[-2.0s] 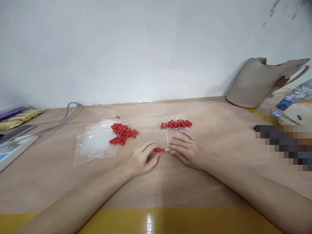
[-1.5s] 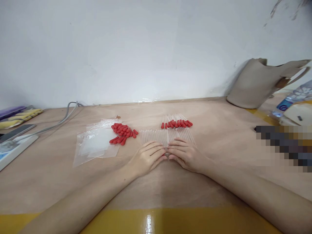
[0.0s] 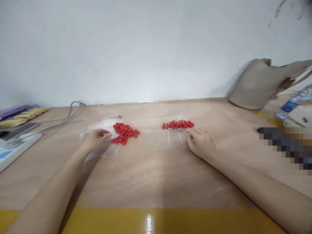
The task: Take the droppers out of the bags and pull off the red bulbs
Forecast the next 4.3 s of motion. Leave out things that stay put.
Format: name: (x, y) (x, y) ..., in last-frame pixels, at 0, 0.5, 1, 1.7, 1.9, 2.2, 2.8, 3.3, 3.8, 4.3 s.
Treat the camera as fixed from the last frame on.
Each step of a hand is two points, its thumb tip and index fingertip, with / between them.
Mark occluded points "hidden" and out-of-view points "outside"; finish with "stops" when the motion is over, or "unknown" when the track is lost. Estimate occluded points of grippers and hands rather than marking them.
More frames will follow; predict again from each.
red rubber bulb: (164, 126) (164, 126) (164, 126) (167, 119) (168, 117) (169, 114) (160, 148) (163, 151) hidden hidden
clear glass dropper tube: (165, 120) (165, 120) (165, 120) (170, 112) (171, 110) (174, 107) (171, 146) (170, 152) (170, 152) (170, 155)
left hand: (112, 133)/(109, 134) (111, 126)/(109, 127) (161, 135)/(159, 134) (176, 123)/(169, 123) (178, 123)/(172, 123) (167, 116)/(165, 120) (156, 150)/(155, 148) (165, 155)/(167, 147) (166, 154)/(169, 148) (167, 157)/(169, 154)
right hand: (189, 135)/(185, 132) (181, 138)/(181, 134) (178, 146)/(179, 136) (181, 149)/(180, 136) (181, 150)/(180, 136) (182, 147)/(182, 131) (176, 153)/(172, 140) (174, 152)/(170, 148) (173, 155)/(168, 148) (173, 158)/(169, 154)

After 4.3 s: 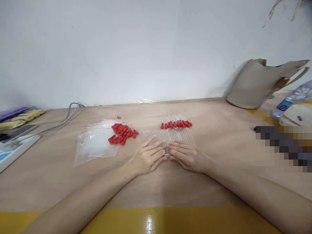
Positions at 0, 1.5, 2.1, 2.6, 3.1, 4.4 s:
clear glass dropper tube: (168, 155) (180, 132) hidden hidden hidden hidden
red rubber bulb: (162, 126) (162, 126) (162, 126) (164, 124) (165, 122) (164, 151)
clear glass dropper tube: (163, 120) (163, 120) (163, 120) (164, 118) (166, 115) (169, 151)
left hand: (165, 157)/(168, 154) (114, 136)/(111, 136) (144, 135)/(142, 137) (174, 126)/(169, 126) (164, 125)/(161, 126) (167, 153)/(170, 148)
right hand: (172, 158)/(167, 154) (181, 134)/(179, 133) (173, 143)/(174, 132) (182, 135)/(180, 132) (180, 137)/(179, 131) (172, 152)/(165, 147)

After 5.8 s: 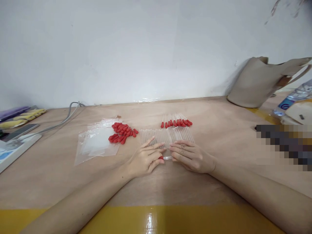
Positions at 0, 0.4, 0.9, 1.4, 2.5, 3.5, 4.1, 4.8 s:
red rubber bulb: (161, 158) (139, 140) (111, 132) hidden hidden hidden hidden hidden
clear glass dropper tube: (169, 158) (182, 134) (178, 134) hidden hidden hidden hidden hidden
red rubber bulb: (163, 125) (163, 125) (163, 125) (163, 125) (164, 126) (156, 141) (162, 148) hidden
clear glass dropper tube: (164, 118) (164, 118) (164, 118) (164, 118) hidden (166, 141) (167, 148) (167, 150)
left hand: (164, 161)/(163, 161) (139, 141)/(141, 140) (111, 132)/(109, 131) (108, 127)/(106, 127) (165, 125)/(160, 128) (153, 145)/(153, 145) (163, 150)/(166, 143) (164, 152)/(168, 146)
right hand: (175, 160)/(171, 157) (185, 138)/(182, 133) (181, 135)/(179, 136) (173, 143)/(173, 136) (174, 151)/(175, 128) (173, 149)/(169, 136) (171, 150)/(167, 146) (170, 153)/(164, 147)

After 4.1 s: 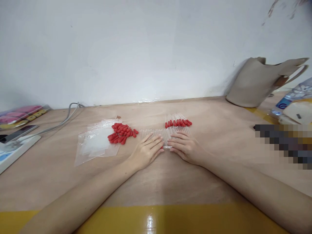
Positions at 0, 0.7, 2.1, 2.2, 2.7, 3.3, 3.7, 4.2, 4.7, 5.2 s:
red rubber bulb: (162, 148) hidden (148, 147) (141, 140) (105, 127) (111, 134) hidden hidden hidden hidden
clear glass dropper tube: (168, 148) (167, 150) (181, 140) (183, 136) (178, 128) (175, 130) hidden hidden hidden hidden
red rubber bulb: (166, 125) (166, 125) (166, 125) (166, 125) (166, 125) (166, 125) (166, 125) (166, 125) (159, 132) (152, 141)
clear glass dropper tube: (167, 118) (167, 118) (167, 118) (167, 118) (167, 118) (167, 118) (167, 118) (167, 118) (165, 129) (163, 141)
red rubber bulb: hidden hidden hidden hidden (169, 123) (169, 123) (169, 123) (169, 123) (163, 122) (154, 120)
left hand: (163, 150)/(166, 143) (165, 152)/(168, 146) (148, 148)/(150, 145) (140, 141)/(142, 138) (107, 129)/(105, 126) (111, 131)/(110, 132) (113, 126)/(112, 125) (160, 126)/(159, 128) unknown
right hand: (172, 150)/(167, 145) (170, 153)/(165, 147) (183, 143)/(180, 140) (184, 138)/(181, 134) (181, 130)/(178, 131) (178, 132)/(174, 131) (169, 139)/(173, 135) (183, 131)/(183, 134) (185, 132)/(183, 132) (174, 145)/(173, 129)

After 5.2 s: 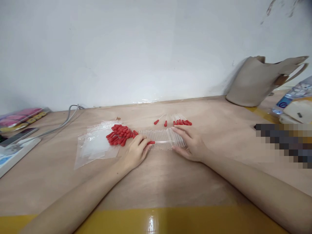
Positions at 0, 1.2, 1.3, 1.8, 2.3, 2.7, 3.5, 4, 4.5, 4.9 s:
red rubber bulb: (152, 142) (160, 153) (160, 154) (132, 131) (110, 133) hidden hidden hidden hidden hidden
clear glass dropper tube: (163, 142) (165, 153) (165, 154) (171, 131) (167, 134) hidden hidden hidden hidden hidden
red rubber bulb: (156, 122) (156, 122) (156, 122) (156, 122) (156, 122) (156, 122) (153, 119) (156, 145) (158, 150) (160, 150)
clear glass dropper tube: (162, 116) (162, 116) (162, 116) (162, 116) (162, 116) (162, 116) (160, 115) (167, 143) (167, 149) (165, 149)
left hand: (150, 145)/(152, 142) (161, 155)/(164, 151) (161, 155)/(164, 151) (131, 132)/(133, 127) (113, 132)/(107, 132) (111, 129)/(107, 128) (155, 118)/(151, 120) (156, 149)/(155, 146) (162, 153)/(162, 146) (163, 151)/(166, 146)
right hand: (174, 147)/(173, 130) (169, 155)/(167, 154) (170, 156)/(167, 154) (176, 136)/(171, 131) (170, 137)/(170, 141) (161, 148)/(166, 142) (174, 142)/(172, 139) (171, 150)/(167, 136) (170, 150)/(166, 146) (169, 151)/(163, 146)

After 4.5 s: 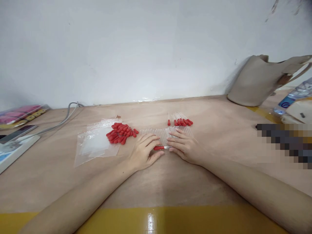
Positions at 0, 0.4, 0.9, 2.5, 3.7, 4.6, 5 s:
red rubber bulb: (159, 148) (161, 148) hidden (111, 132) hidden hidden hidden
clear glass dropper tube: (168, 148) (166, 148) (167, 152) (169, 132) hidden hidden hidden
dropper with red bulb: (169, 122) (169, 122) (169, 122) (169, 122) (169, 122) (162, 117) (159, 144)
left hand: (162, 152)/(162, 144) (164, 150)/(166, 145) (164, 154)/(167, 151) (114, 134)/(111, 133) (167, 151)/(164, 137) (161, 120)/(158, 124) (152, 148)/(153, 145)
right hand: (171, 149)/(166, 144) (169, 150)/(164, 145) (171, 154)/(167, 151) (171, 134)/(169, 135) (171, 147)/(170, 142) (174, 145)/(171, 142) (171, 147)/(165, 136)

